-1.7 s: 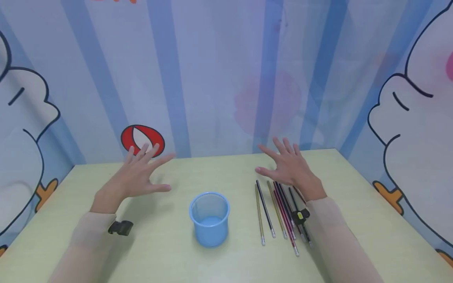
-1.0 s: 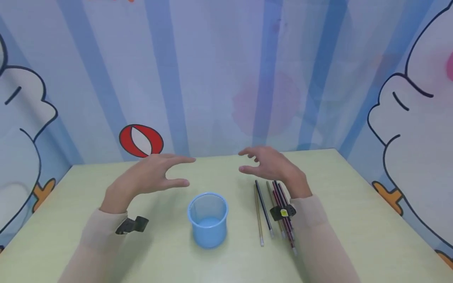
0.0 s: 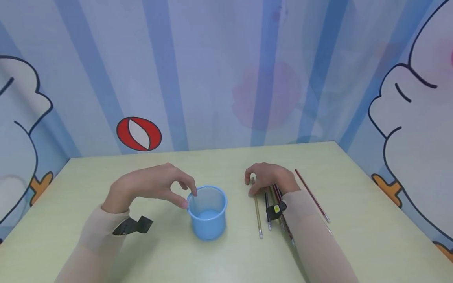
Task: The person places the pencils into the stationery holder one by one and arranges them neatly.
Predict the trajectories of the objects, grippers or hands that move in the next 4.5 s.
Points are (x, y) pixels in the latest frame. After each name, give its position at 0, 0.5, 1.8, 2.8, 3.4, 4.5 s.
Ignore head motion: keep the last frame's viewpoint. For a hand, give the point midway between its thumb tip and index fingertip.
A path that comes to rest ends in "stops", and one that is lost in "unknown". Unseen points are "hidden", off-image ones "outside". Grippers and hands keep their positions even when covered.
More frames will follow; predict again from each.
yellow pencil: (257, 208) (252, 203) (230, 155) (201, 194) stops
right hand: (247, 186) (241, 176) (234, 127) (195, 168) (198, 164) (255, 173)

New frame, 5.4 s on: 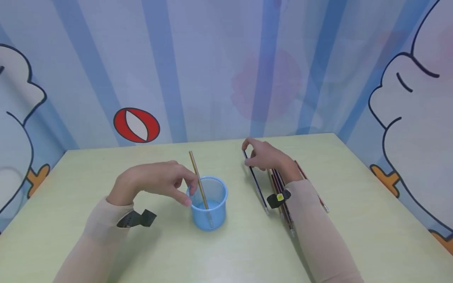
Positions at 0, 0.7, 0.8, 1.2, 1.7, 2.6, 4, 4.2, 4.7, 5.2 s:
dark blue striped pencil: (256, 182) (230, 155) (228, 155) (216, 178) (208, 185) stops
yellow pencil: (274, 189) (274, 189) (274, 189) (274, 189) (274, 189) (274, 189) (273, 191) (273, 197) (262, 191) (249, 177)
right hand: (242, 155) (237, 123) (236, 122) (215, 146) (204, 157) (232, 147) (258, 168) (258, 170) (245, 161) (239, 146)

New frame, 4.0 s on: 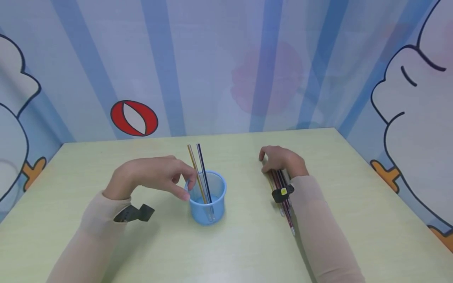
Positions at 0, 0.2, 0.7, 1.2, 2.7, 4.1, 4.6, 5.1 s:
yellow pencil: (273, 187) (273, 193) (262, 187) (249, 172) (210, 179) (206, 182) stops
right hand: (258, 163) (257, 165) (245, 156) (239, 141) (204, 148) (242, 139) (262, 155) (262, 172)

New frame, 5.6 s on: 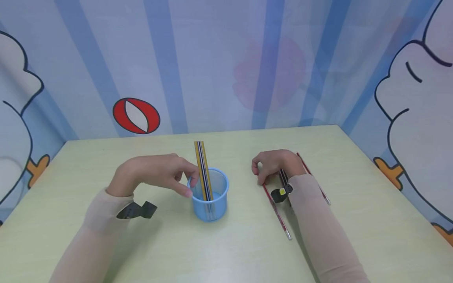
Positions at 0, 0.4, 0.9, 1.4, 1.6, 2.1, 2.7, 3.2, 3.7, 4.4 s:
red striped pencil: (275, 207) (263, 206) (254, 194) (237, 156) (233, 151) (218, 173) (210, 176) stops
right hand: (255, 177) (241, 176) (241, 157) (250, 123) (246, 120) (216, 140) (205, 146) (216, 141) (242, 134) (261, 143)

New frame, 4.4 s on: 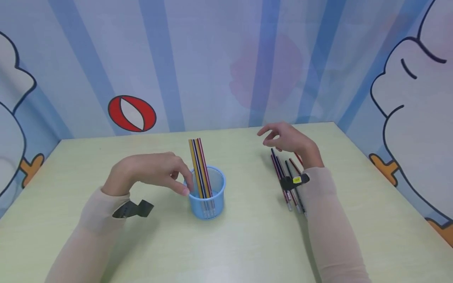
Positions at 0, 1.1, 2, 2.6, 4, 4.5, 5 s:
red striped pencil: (280, 182) (278, 181) (264, 160) (250, 139) (210, 171) (211, 171) (209, 174)
right hand: (258, 140) (262, 160) (252, 131) (254, 105) (205, 140) (204, 142) (211, 139)

